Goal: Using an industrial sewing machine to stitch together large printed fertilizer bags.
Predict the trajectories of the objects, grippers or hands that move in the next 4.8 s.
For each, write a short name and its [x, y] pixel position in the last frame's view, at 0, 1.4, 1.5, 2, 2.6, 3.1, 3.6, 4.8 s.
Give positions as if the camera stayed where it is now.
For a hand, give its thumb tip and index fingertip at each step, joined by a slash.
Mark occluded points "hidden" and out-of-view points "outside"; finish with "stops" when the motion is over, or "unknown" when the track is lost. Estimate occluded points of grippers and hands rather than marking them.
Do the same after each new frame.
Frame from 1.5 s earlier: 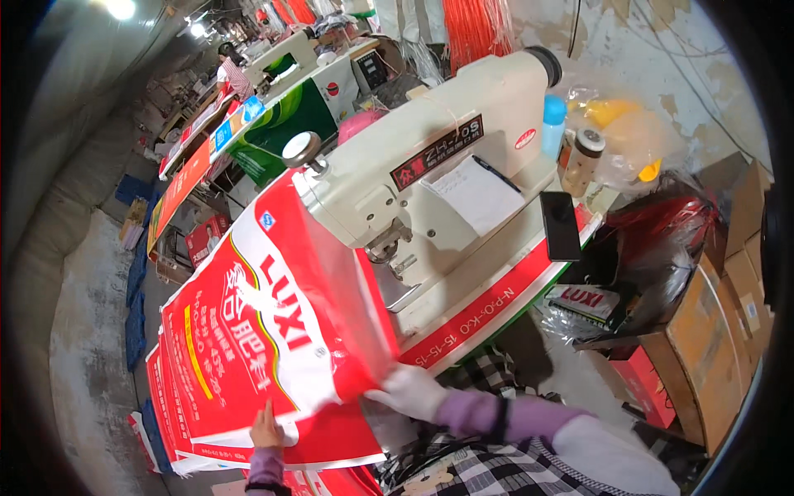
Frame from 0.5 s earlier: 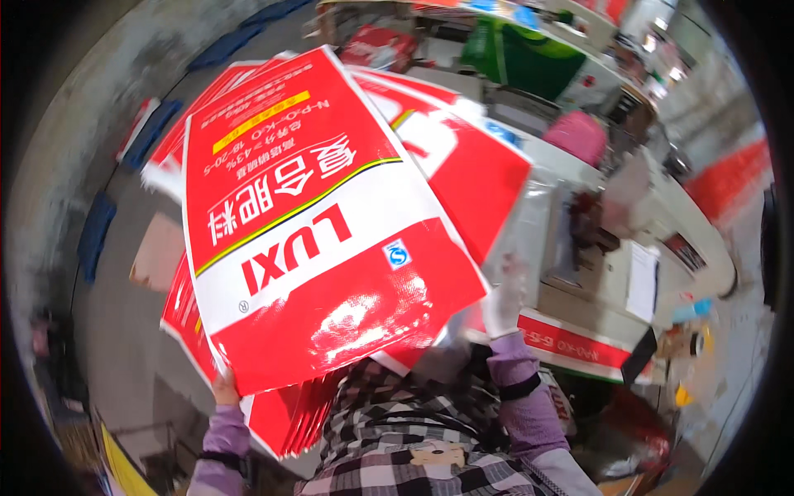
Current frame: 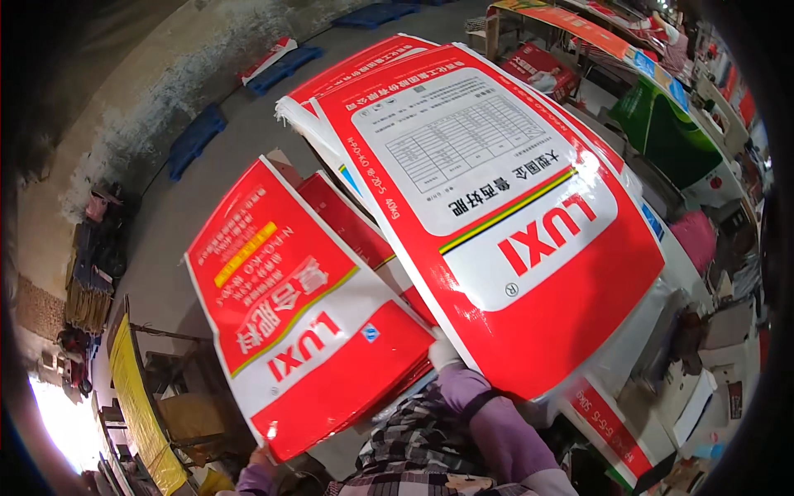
red and white LUXI fertilizer bag: [301, 310] [427, 399] stops
red and white LUXI fertilizer bag: [496, 211] [489, 188] [490, 189] [493, 188] [485, 195] [484, 194] [469, 217] [486, 232]
left hand: [265, 439]/[270, 434] [542, 372]/[542, 373] [547, 372]/[548, 374] [541, 362]/[545, 359] [520, 375]/[542, 340] [524, 371]/[508, 373] [361, 398]/[381, 393] [599, 137]/[608, 136]
right hand: [434, 337]/[432, 325] [622, 436]/[618, 427] [570, 392]/[566, 392] [541, 399]/[564, 384] [525, 391]/[530, 390] [506, 410]/[499, 403] [623, 320]/[633, 318] [578, 428]/[595, 411]

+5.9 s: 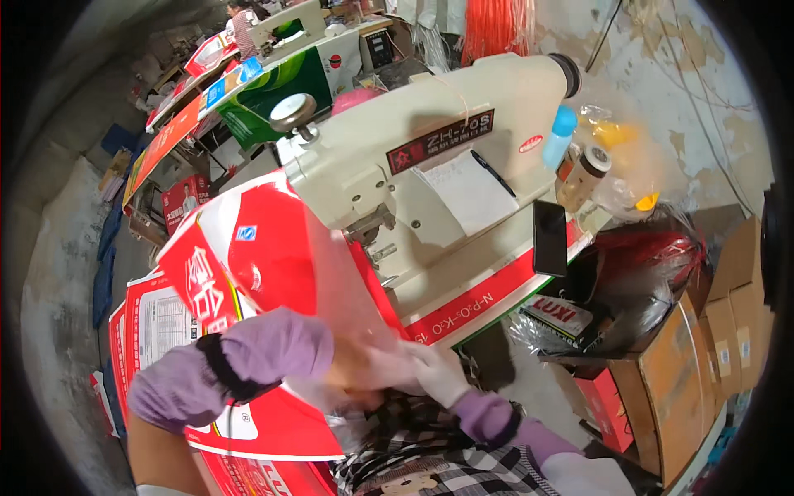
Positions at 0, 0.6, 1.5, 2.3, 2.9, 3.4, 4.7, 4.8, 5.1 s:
red and white LUXI fertilizer bag: [261, 273] [222, 339] [288, 313] [285, 292] [263, 326] [261, 340] [240, 285] [232, 282] [170, 247]
left hand: [346, 345]/[347, 339] [363, 426]/[375, 425] [365, 431]/[391, 398] [379, 398]/[379, 395] [392, 403]/[391, 396] [387, 427]/[389, 424] [86, 259]/[79, 217] [88, 245]/[87, 219] [23, 244]/[23, 236]
right hand: [413, 355]/[406, 343] [378, 352]/[362, 344] [391, 394]/[393, 351] [403, 377]/[399, 346] [403, 394]/[393, 374] [408, 421]/[395, 419] [363, 309]/[363, 283] [375, 314]/[373, 287] [341, 380]/[359, 377]

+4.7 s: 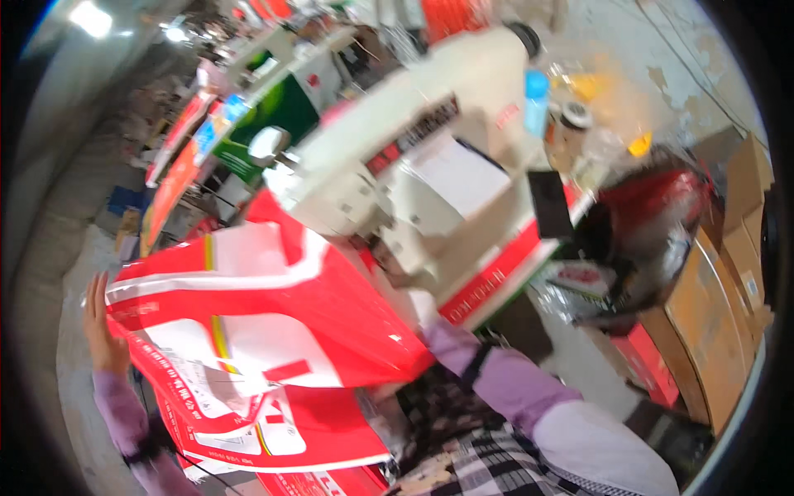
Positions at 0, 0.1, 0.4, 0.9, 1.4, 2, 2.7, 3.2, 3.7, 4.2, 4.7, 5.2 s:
red and white LUXI fertilizer bag: [267, 310] [259, 309] [204, 284] [266, 355] [279, 376] [270, 379] [288, 377] [253, 328] [251, 401] outside [324, 493] outside
red and white LUXI fertilizer bag: [273, 428] [273, 428] [273, 428] [273, 428] [273, 428] [273, 428] [273, 428] [273, 428] [273, 428] [273, 428] [273, 428] [225, 402]
left hand: [122, 313]/[108, 278] [120, 301]/[114, 279] [56, 312]/[54, 305] [201, 433]/[188, 402] [346, 289]/[337, 279] [395, 305]/[394, 295] [402, 449]/[402, 421] [276, 415]/[271, 393] [298, 484]/[292, 479] outside outside [323, 445]/[321, 426]
right hand: [386, 312]/[382, 288] [397, 314]/[390, 290] [373, 381]/[389, 375] [421, 419]/[409, 406] [431, 419]/[440, 416] [428, 436]/[448, 431] [456, 400]/[467, 397] [376, 376]/[383, 364] [335, 363]/[322, 330] [345, 465]/[324, 464] [378, 426]/[373, 422] [368, 400]/[346, 392]

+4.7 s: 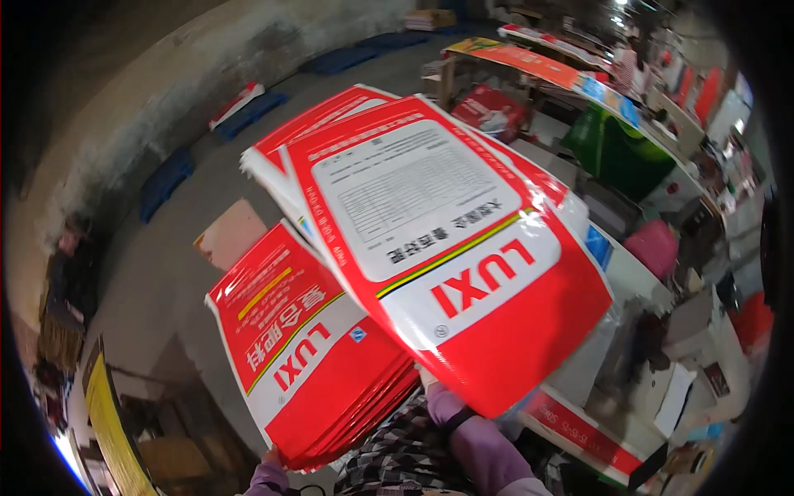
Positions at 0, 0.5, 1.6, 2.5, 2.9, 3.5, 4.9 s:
red and white LUXI fertilizer bag: [298, 341] [357, 387] stops
red and white LUXI fertilizer bag: [447, 242] [437, 248] [466, 244] [458, 240] [458, 242] [417, 266] [442, 267]
left hand: [281, 461]/[273, 449] [412, 363]/[442, 358] [536, 403]/[546, 392] [507, 390]/[494, 391] [517, 390]/[508, 394] [336, 428]/[342, 423] [525, 148]/[534, 141]
right hand: [418, 387]/[417, 379] [526, 417]/[516, 386] [539, 402]/[526, 409] [510, 411]/[510, 402] [506, 415]/[498, 399] [568, 346]/[569, 335] [525, 442]/[537, 423]

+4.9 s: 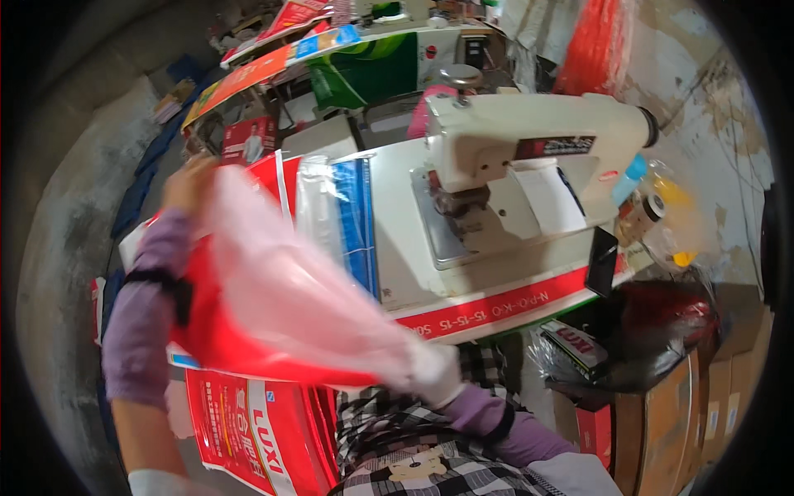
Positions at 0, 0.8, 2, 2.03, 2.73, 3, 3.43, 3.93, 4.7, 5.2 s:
red and white LUXI fertilizer bag: [267, 298] [364, 312] [332, 230] [342, 233] [366, 230] [317, 248] [337, 252] [326, 243] [275, 245] [257, 292]
left hand: [206, 182]/[210, 168] [395, 211]/[409, 213] [406, 384]/[415, 375] [402, 387]/[409, 378] [381, 353]/[375, 347] [428, 388]/[425, 369] [430, 410]/[429, 404] [448, 392]/[461, 379] [91, 247]/[95, 236] [442, 268]/[441, 240]
right hand: [386, 379]/[381, 357] [486, 400]/[478, 391] [413, 353]/[408, 323] [411, 362]/[413, 329] [430, 317]/[437, 289] [414, 259]/[417, 256] [430, 308]/[442, 274] [420, 257]/[427, 230] [417, 365]/[404, 342] [412, 396]/[413, 392]

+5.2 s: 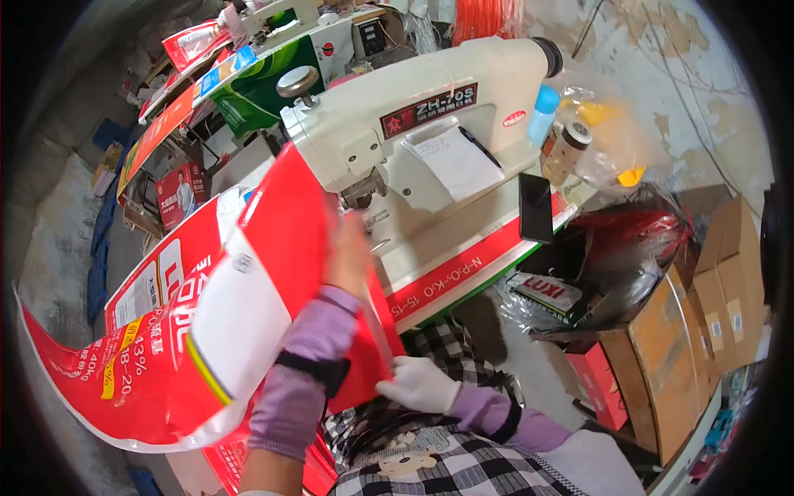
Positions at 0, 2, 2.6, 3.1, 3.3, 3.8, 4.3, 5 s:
red and white LUXI fertilizer bag: [211, 329] [206, 374] [282, 486] [288, 461] [291, 458] [294, 455] [291, 452] [295, 464]
left hand: [374, 259]/[368, 231] [250, 484]/[260, 478] outside outside outside outside outside/[398, 494] outside
right hand: [380, 391]/[384, 386] [286, 334]/[275, 297] [316, 400]/[301, 396] [322, 382]/[319, 374] [320, 380]/[322, 375] [319, 378]/[324, 373] [327, 378]/[333, 373] [332, 379]/[338, 379]

